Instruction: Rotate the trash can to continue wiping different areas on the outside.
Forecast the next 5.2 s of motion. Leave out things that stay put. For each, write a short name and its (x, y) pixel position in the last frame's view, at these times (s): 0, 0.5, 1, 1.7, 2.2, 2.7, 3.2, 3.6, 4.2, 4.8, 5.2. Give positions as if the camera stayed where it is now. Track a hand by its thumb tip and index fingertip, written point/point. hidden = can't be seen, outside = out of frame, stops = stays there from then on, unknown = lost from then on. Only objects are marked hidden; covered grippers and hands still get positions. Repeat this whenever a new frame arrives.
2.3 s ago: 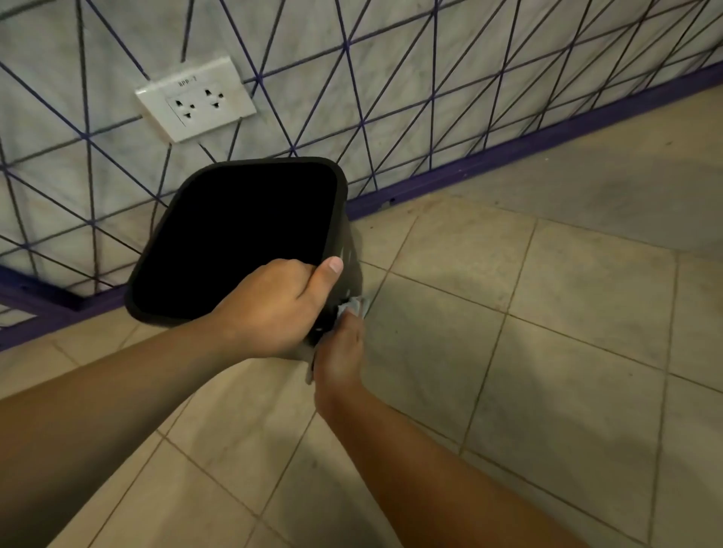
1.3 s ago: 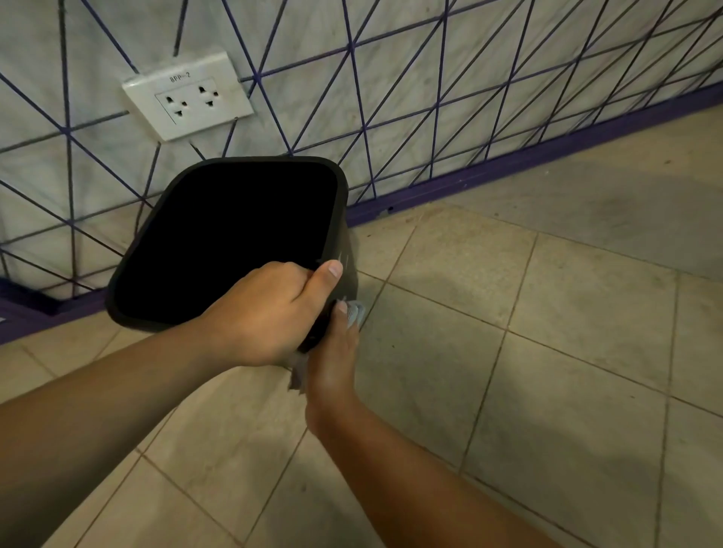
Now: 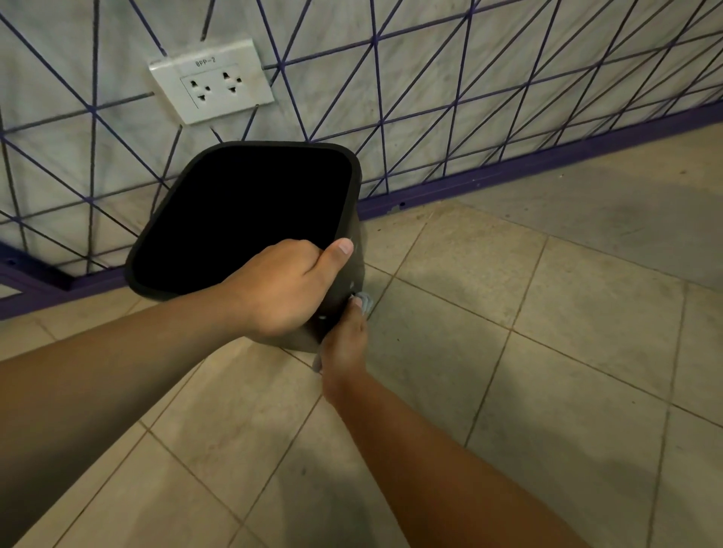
gray cleaning cloth: (357, 305) (348, 311) (347, 312) (354, 318) (350, 285) (360, 275) (354, 286) (363, 284) (361, 282) (356, 290) (339, 284)
left hand: (360, 237)/(327, 281) (354, 239)/(319, 292) (353, 234)/(313, 296) (351, 230)/(325, 289) (345, 232)/(316, 297) (345, 225)/(317, 289) (349, 228)/(314, 292) (347, 225)/(319, 289) (347, 221)/(326, 280) (344, 220)/(310, 282) (344, 218)/(318, 279)
right hand: (354, 292)/(343, 298) (344, 297)/(335, 300) (344, 291)/(334, 313) (367, 293)/(355, 295) (340, 280)/(339, 275) (351, 270)/(340, 274) (339, 271)/(341, 276) (356, 273)/(350, 278) (351, 271)/(346, 275) (347, 275)/(343, 288) (336, 267)/(332, 279)

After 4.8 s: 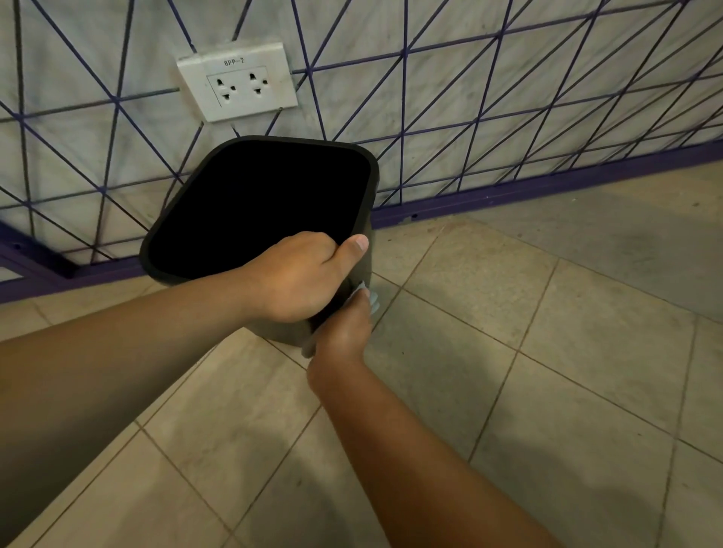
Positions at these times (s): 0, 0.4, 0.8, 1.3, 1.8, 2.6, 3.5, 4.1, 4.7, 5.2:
black plastic trash can: (271, 227) (271, 224) (271, 221) (271, 220) (272, 221) (271, 222) (285, 236) (275, 254) (288, 276) (278, 275)
gray cleaning cloth: (366, 299) (349, 293) (353, 291) (344, 294) (350, 301) (369, 316) (358, 348) (368, 351) (420, 352) (388, 354)
left hand: (364, 230)/(323, 290) (364, 228)/(331, 287) (363, 222)/(327, 281) (364, 224)/(328, 282) (363, 219)/(326, 280) (379, 215)/(327, 279) (379, 282)/(320, 302) (375, 326)/(316, 331) (320, 396)/(298, 383) (378, 292)/(379, 289)
right hand: (359, 284)/(352, 297) (349, 275)/(341, 287) (355, 268)/(343, 286) (355, 280)/(349, 288) (363, 282)/(353, 289) (398, 299)/(383, 304) (391, 304)/(361, 304) (395, 315)/(369, 317) (442, 322)/(420, 321) (416, 328)/(399, 335)

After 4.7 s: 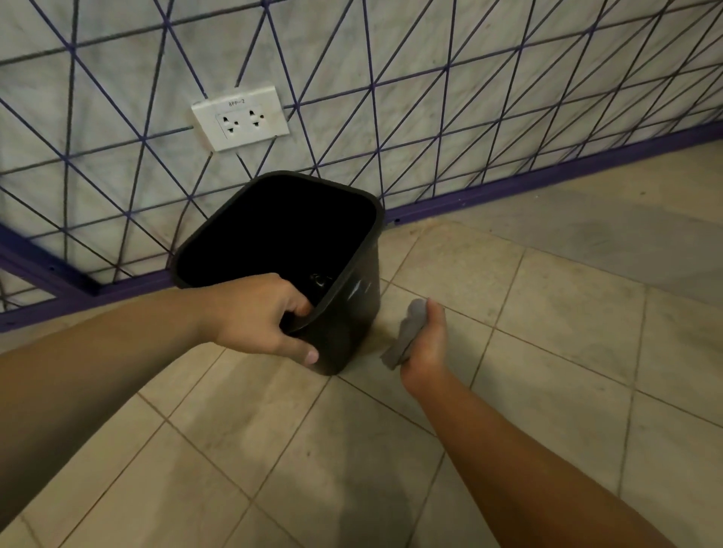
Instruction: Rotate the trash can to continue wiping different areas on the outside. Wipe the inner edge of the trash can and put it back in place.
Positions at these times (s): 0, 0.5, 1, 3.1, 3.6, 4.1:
black plastic trash can: (289, 262) (281, 263) (276, 257) (312, 248) (326, 228) (322, 224)
gray cleaning cloth: (407, 332) (380, 337) (378, 292) hidden (424, 275) (422, 249)
left hand: (320, 358)/(302, 346) (360, 269)/(363, 272) (354, 284)/(364, 298) (428, 312)/(418, 283) (375, 298)/(414, 290) (373, 278)/(385, 278)
right hand: (423, 304)/(405, 306) (401, 311)/(389, 322) (374, 282)/(356, 290) unknown

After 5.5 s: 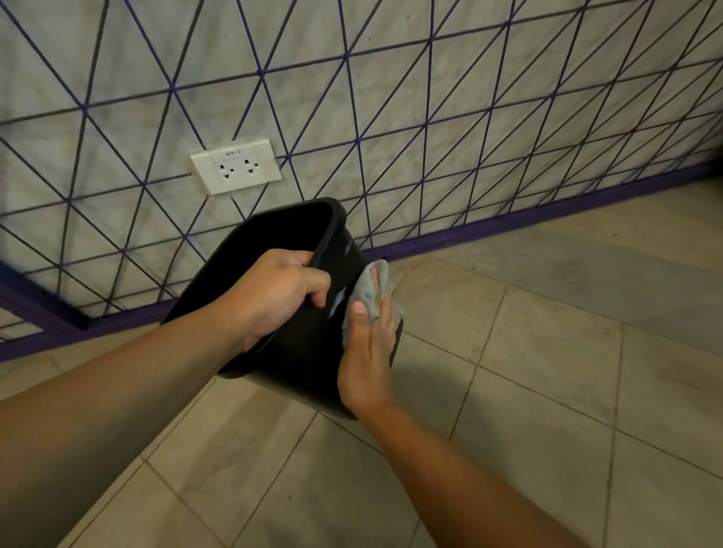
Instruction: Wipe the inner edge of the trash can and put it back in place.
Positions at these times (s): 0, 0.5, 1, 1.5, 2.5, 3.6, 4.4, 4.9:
black plastic trash can: (294, 311) (295, 306) (298, 314) (301, 301) (306, 299) (304, 308) stops
gray cleaning cloth: (369, 294) (405, 306) (399, 280) (330, 232) (342, 244) (339, 252) (387, 246) (321, 285)
left hand: (322, 302)/(326, 298) (321, 308)/(334, 298) (308, 229)/(318, 253) (306, 224)/(308, 258) (315, 217)/(311, 253) (321, 219)/(322, 256) (318, 217)/(311, 258) (321, 219)/(320, 256)
right hand: (356, 296)/(376, 264) (402, 296)/(407, 299) (399, 269)/(407, 267) (312, 238)/(323, 201) (320, 253)/(334, 217) (326, 267)/(332, 228) (393, 261)/(417, 185) (324, 291)/(309, 273)

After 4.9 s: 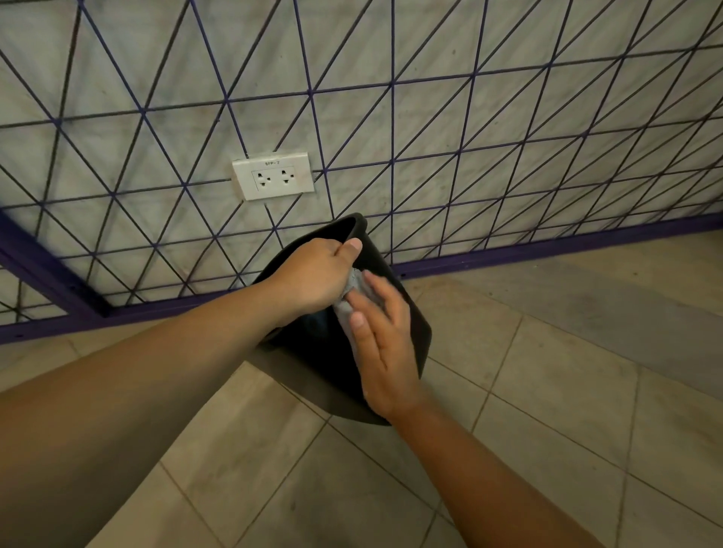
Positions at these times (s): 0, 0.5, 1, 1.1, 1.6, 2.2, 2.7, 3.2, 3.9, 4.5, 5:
black plastic trash can: (333, 322) (333, 321) (333, 321) (333, 323) (336, 320) (329, 323) (326, 318) (311, 306) (299, 285) (288, 280) (288, 280)
gray cleaning cloth: (352, 299) (356, 292) (363, 282) (391, 280) (384, 260) (423, 331) (387, 408) (433, 373) (424, 326) (439, 292) (451, 299)
left hand: (357, 236)/(353, 271) (361, 231)/(365, 260) (360, 234)/(362, 269) (361, 237)/(351, 275) (360, 237)/(352, 274) (372, 253)/(354, 285) (375, 262)/(348, 291) (327, 305)/(340, 287) (327, 320)/(324, 291) (423, 269)/(426, 274) (434, 300)/(442, 284)
right hand: (357, 306)/(340, 286) (355, 299)/(358, 265) (369, 279)/(379, 249) (401, 274)/(406, 259) (390, 272)/(393, 249) (429, 319)/(420, 333) (388, 390)/(375, 405) (438, 357)/(431, 368) (426, 300)/(421, 304) (456, 289)/(452, 264) (470, 280)/(459, 301)

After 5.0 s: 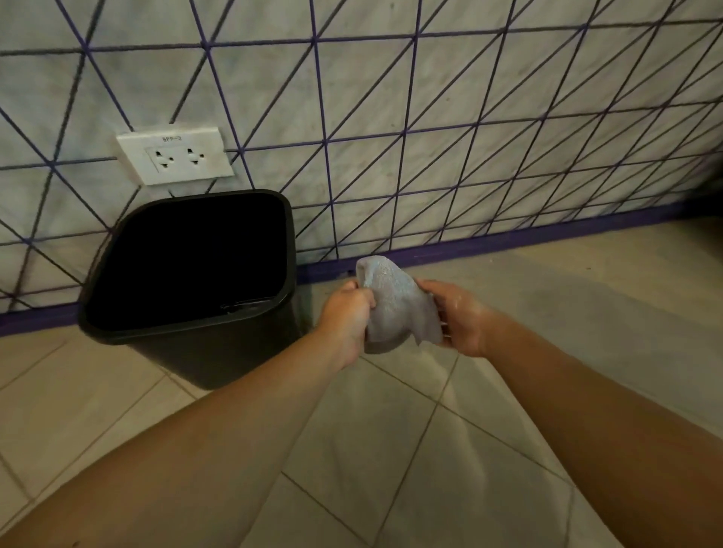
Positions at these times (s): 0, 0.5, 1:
left hand: (374, 307)/(383, 288) (373, 301)/(367, 288) (369, 297)/(358, 287)
right hand: (416, 282)/(405, 305) (405, 289)/(410, 285) (414, 292)/(417, 286)

